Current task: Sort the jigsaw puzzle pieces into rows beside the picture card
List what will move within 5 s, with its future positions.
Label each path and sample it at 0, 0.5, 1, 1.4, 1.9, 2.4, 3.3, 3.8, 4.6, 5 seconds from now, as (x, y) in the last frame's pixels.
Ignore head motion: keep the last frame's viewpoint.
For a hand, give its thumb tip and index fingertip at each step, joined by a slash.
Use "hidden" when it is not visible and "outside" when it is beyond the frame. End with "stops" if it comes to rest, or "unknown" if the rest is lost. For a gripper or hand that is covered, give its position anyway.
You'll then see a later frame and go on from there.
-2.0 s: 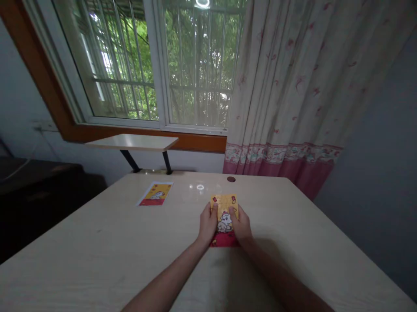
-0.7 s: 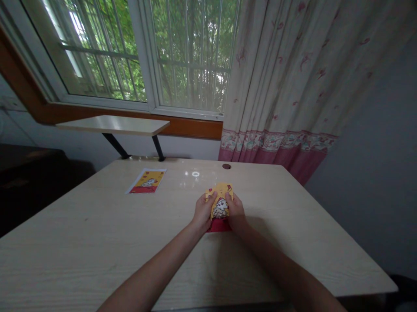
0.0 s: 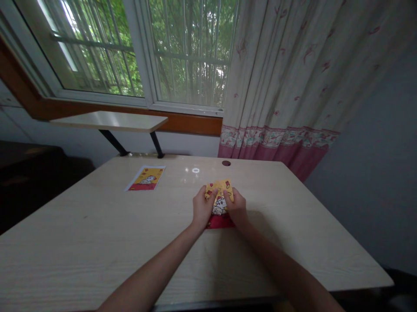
left hand: (216, 190)/(215, 191) (215, 190)/(213, 190) (224, 195)/(217, 190) (224, 200)/(218, 190) (220, 195)/(214, 188) (210, 189)/(209, 185) (217, 191)/(214, 187) (216, 193)/(211, 188) (221, 195)/(217, 190) (222, 196)/(220, 192)

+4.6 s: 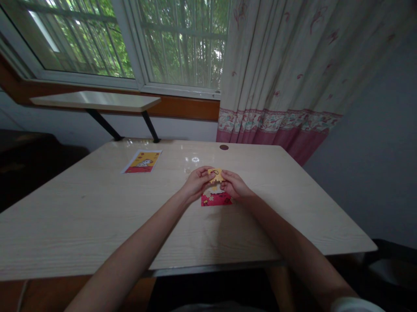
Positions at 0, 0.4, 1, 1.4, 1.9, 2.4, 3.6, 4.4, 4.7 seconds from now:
left hand: (217, 175)/(214, 171) (218, 175)/(216, 173) (216, 175)/(215, 174) (216, 174)/(214, 173) (218, 177)/(217, 176) (216, 175)/(213, 173) (217, 176)/(214, 174) (218, 179)/(213, 176) (194, 170)/(192, 171)

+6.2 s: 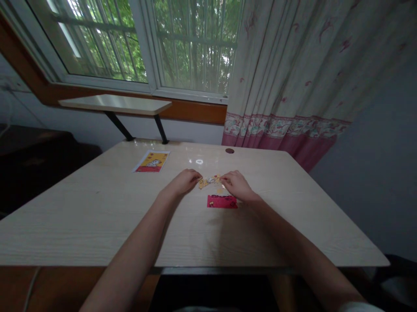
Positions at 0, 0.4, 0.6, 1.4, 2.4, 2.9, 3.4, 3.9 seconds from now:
yellow and white jigsaw puzzle section: (210, 181) (202, 179) (220, 182) stops
left hand: (199, 179)/(202, 180) (195, 174)/(199, 170) (191, 172)/(193, 170) (199, 179)/(197, 181) (210, 182)/(208, 182) (241, 219)/(240, 216) (215, 181)/(215, 184) (214, 182)/(216, 179)
right hand: (222, 180)/(220, 180) (206, 178)/(205, 176) (206, 179)/(205, 177) (237, 183)/(233, 184) (246, 193)/(247, 192) (250, 191)/(248, 193) (225, 184)/(225, 179) (230, 184)/(226, 180)

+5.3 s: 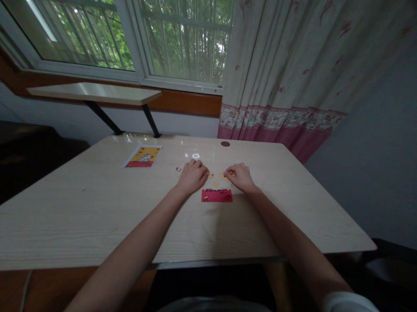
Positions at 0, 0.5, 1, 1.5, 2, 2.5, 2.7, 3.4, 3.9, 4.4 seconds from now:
yellow and white jigsaw puzzle section: (216, 177) (215, 178) (217, 178) (217, 178) (218, 174) (205, 174) stops
left hand: (209, 174)/(208, 174) (213, 179)/(210, 176) (210, 175)/(207, 176) (208, 175)/(211, 172) (215, 172)/(215, 175) (198, 171)/(198, 174) (195, 174)/(195, 170) (214, 200)/(214, 195) (220, 205)/(215, 197) (218, 192)/(215, 194)
right hand: (225, 172)/(226, 174) (220, 177)/(220, 176) (223, 177)/(223, 175) (223, 178)/(223, 177) (219, 174)/(219, 172) (224, 173)/(222, 172) (225, 179)/(223, 177) (222, 202)/(223, 191) (225, 206)/(224, 196) (220, 193)/(220, 187)

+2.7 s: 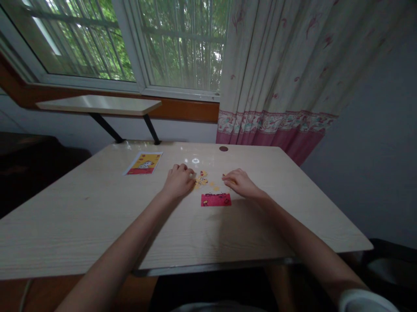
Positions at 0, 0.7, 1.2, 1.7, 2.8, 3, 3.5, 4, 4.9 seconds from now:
red jigsaw puzzle section: (216, 200) (219, 200) (218, 203) (217, 193) (216, 190) (217, 189) (217, 189) (219, 186) (210, 192)
left hand: (195, 179)/(194, 175) (214, 205)/(213, 200) (219, 209)/(215, 201) (217, 196)/(215, 198) (219, 186)/(217, 188) (218, 187)/(216, 186) (214, 183)/(212, 184) (218, 186)/(217, 186) (207, 201)/(207, 196)
right hand: (224, 183)/(222, 181) (222, 206)/(222, 195) (225, 210)/(224, 200) (220, 197)/(219, 191) (219, 180)/(218, 181) (219, 181)/(218, 180) (217, 185)/(215, 179) (220, 179)/(220, 178) (212, 205)/(212, 197)

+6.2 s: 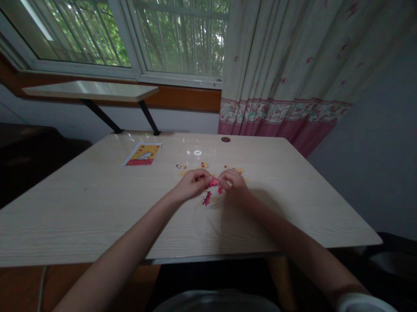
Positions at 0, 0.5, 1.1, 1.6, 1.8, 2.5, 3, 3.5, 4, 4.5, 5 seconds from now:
red jigsaw puzzle section: (214, 182) (211, 187) (212, 191) (217, 186) (217, 183) (213, 189) (213, 189) (213, 189) (213, 185) (212, 186) (211, 183)
left hand: (212, 178)/(211, 183) (200, 177)/(197, 181) (214, 195)/(213, 194) (214, 186)/(212, 188) (213, 182)/(211, 183) (208, 180)/(214, 174) (215, 180)/(214, 180) (207, 175)/(208, 175) (210, 187)/(209, 187) (212, 186)/(211, 189) (200, 183)/(198, 185)
right hand: (219, 179)/(219, 185) (222, 181)/(221, 179) (219, 193)/(220, 195) (220, 181)/(221, 188) (223, 177)/(223, 184) (221, 177)/(219, 174) (218, 178)/(217, 179) (220, 177)/(220, 178) (217, 184)/(216, 181) (214, 187)/(215, 186) (216, 184)/(214, 179)

